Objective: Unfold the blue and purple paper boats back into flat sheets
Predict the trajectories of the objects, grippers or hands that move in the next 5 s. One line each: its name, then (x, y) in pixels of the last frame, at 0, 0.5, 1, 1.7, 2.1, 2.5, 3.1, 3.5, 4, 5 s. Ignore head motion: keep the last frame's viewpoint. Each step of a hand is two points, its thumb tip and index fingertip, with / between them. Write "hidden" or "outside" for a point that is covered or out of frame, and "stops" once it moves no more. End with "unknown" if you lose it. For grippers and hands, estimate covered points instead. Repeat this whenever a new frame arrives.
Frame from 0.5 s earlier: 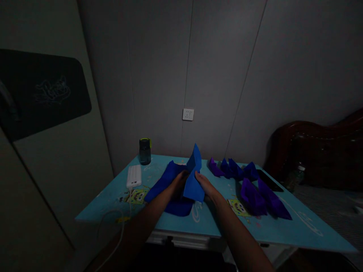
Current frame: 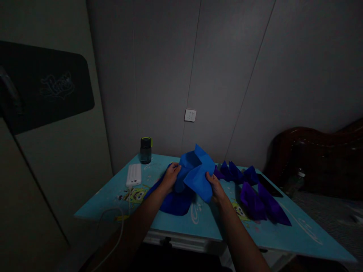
bright blue origami paper: (196, 172) (192, 165) (190, 163) (176, 187) (175, 188) (178, 189) (176, 190) (178, 185) (178, 185) (180, 189)
left hand: (182, 165)/(180, 166) (171, 160)/(169, 162) (174, 162)/(174, 161) (163, 200)/(169, 193) (171, 197)/(170, 196) (176, 196)/(175, 185) (175, 194)/(174, 184) (174, 193)/(174, 184) (181, 192)/(181, 183) (180, 190)/(180, 183)
right hand: (205, 172)/(201, 170) (214, 168)/(211, 167) (210, 166)/(208, 166) (207, 164)/(203, 159) (176, 183)/(180, 174) (176, 183)/(180, 176) (177, 182)/(178, 175) (184, 216)/(181, 201) (183, 215)/(180, 201) (182, 175)/(180, 171)

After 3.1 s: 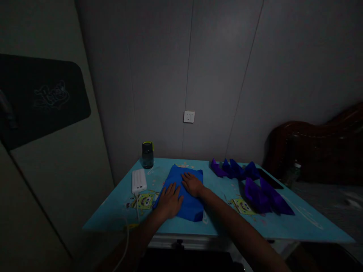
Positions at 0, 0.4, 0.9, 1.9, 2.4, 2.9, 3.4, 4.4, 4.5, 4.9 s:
bright blue origami paper: (183, 192) (185, 187) (184, 187) (186, 191) (184, 192) (184, 191) (187, 192) (191, 187) (190, 187) (184, 174)
left hand: (182, 196)/(180, 186) (182, 195)/(180, 186) (188, 193)/(187, 184) (187, 192)/(185, 184) (187, 192)/(186, 183) (187, 192)/(186, 183) (187, 191)/(186, 183) (201, 228)/(205, 199) (201, 229)/(204, 199) (197, 192)/(196, 177)
right hand: (182, 184)/(182, 176) (194, 217)/(189, 202) (193, 216)/(188, 202) (187, 177)/(185, 173) (187, 177)/(189, 171) (191, 175)/(199, 170) (199, 173)/(203, 168) (225, 177)/(225, 170) (226, 177)/(224, 171) (219, 173)/(215, 167)

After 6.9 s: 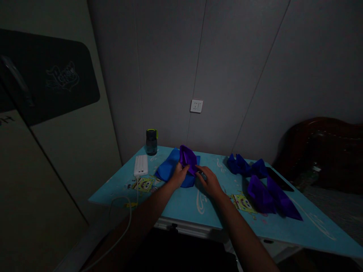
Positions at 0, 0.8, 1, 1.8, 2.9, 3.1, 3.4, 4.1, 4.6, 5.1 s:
purple origami paper: (188, 160) (188, 161) (189, 162) (189, 162) (207, 165) (207, 163) (205, 161) (210, 161) stops
left hand: (190, 165)/(188, 160) (192, 165)/(191, 160) (193, 165)/(191, 161) (192, 164)/(190, 160) (203, 179)/(201, 165) (208, 186)/(207, 179) (201, 178)/(201, 176) (197, 169)/(198, 171) (192, 166)/(194, 167) (193, 166)/(193, 163)
right hand: (197, 174)/(194, 167) (201, 171)/(199, 169) (202, 171)/(199, 170) (203, 170)/(200, 169) (210, 165)/(210, 165) (210, 165)/(211, 167) (210, 165)/(212, 167) (211, 166)/(210, 166) (213, 167)/(213, 168) (212, 166)/(212, 165)

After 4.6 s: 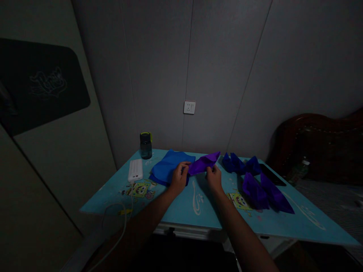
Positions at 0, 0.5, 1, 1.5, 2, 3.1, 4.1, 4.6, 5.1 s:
purple origami paper: (204, 163) (204, 163) (201, 162) (199, 163) (198, 164) (190, 166) (182, 162) stops
left hand: (187, 167)/(189, 168) (187, 168)/(188, 164) (195, 176)/(195, 165) (189, 168)/(191, 162) (189, 170)/(186, 157) (187, 165)/(187, 163) (178, 161)/(179, 162) (180, 163)/(181, 165) (177, 162)/(179, 167)
right hand: (208, 167)/(208, 169) (207, 166)/(206, 165) (201, 166)/(209, 158) (207, 166)/(208, 158) (207, 167)/(207, 159) (201, 166)/(199, 172) (189, 176)/(188, 172) (189, 177)/(188, 175) (202, 167)/(200, 168)

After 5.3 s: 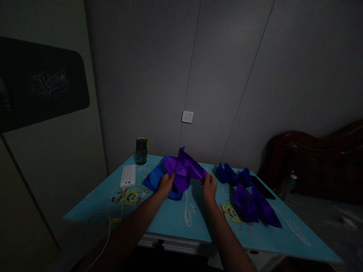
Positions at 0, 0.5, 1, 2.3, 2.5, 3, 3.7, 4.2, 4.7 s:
purple origami paper: (183, 171) (190, 174) (191, 178) (191, 177) (192, 176) (194, 173) (185, 171) (193, 172) (194, 171)
left hand: (177, 172)/(177, 171) (182, 175)/(180, 182) (185, 179)/(189, 179) (185, 178)/(188, 177) (184, 178)/(185, 173) (180, 173)/(180, 171) (180, 174)/(179, 171) unknown
right hand: (208, 173)/(204, 176) (210, 174)/(206, 177) (205, 174)/(200, 177) (203, 173)/(197, 172) (210, 171)/(205, 169) (223, 171)/(218, 170) (204, 171)/(195, 170) (209, 171)/(208, 168) (209, 171)/(210, 167)

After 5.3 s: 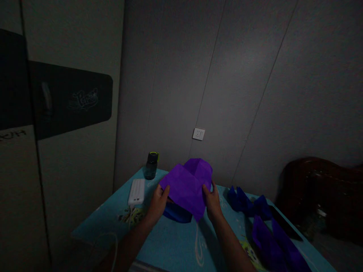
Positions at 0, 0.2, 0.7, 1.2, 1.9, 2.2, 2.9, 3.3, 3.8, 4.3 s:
purple origami paper: (188, 186) (183, 195) (180, 201) (177, 205) (177, 199) (177, 200) (176, 200) (178, 199) (180, 196) (180, 195)
right hand: (203, 184)/(211, 180) (195, 191)/(202, 183) (193, 208)/(195, 201) (176, 176)/(177, 175) (177, 174)/(176, 173) (178, 185)/(179, 179) (180, 186)/(181, 180) (187, 194)/(188, 187) (182, 236)/(183, 218) (189, 233)/(188, 219)

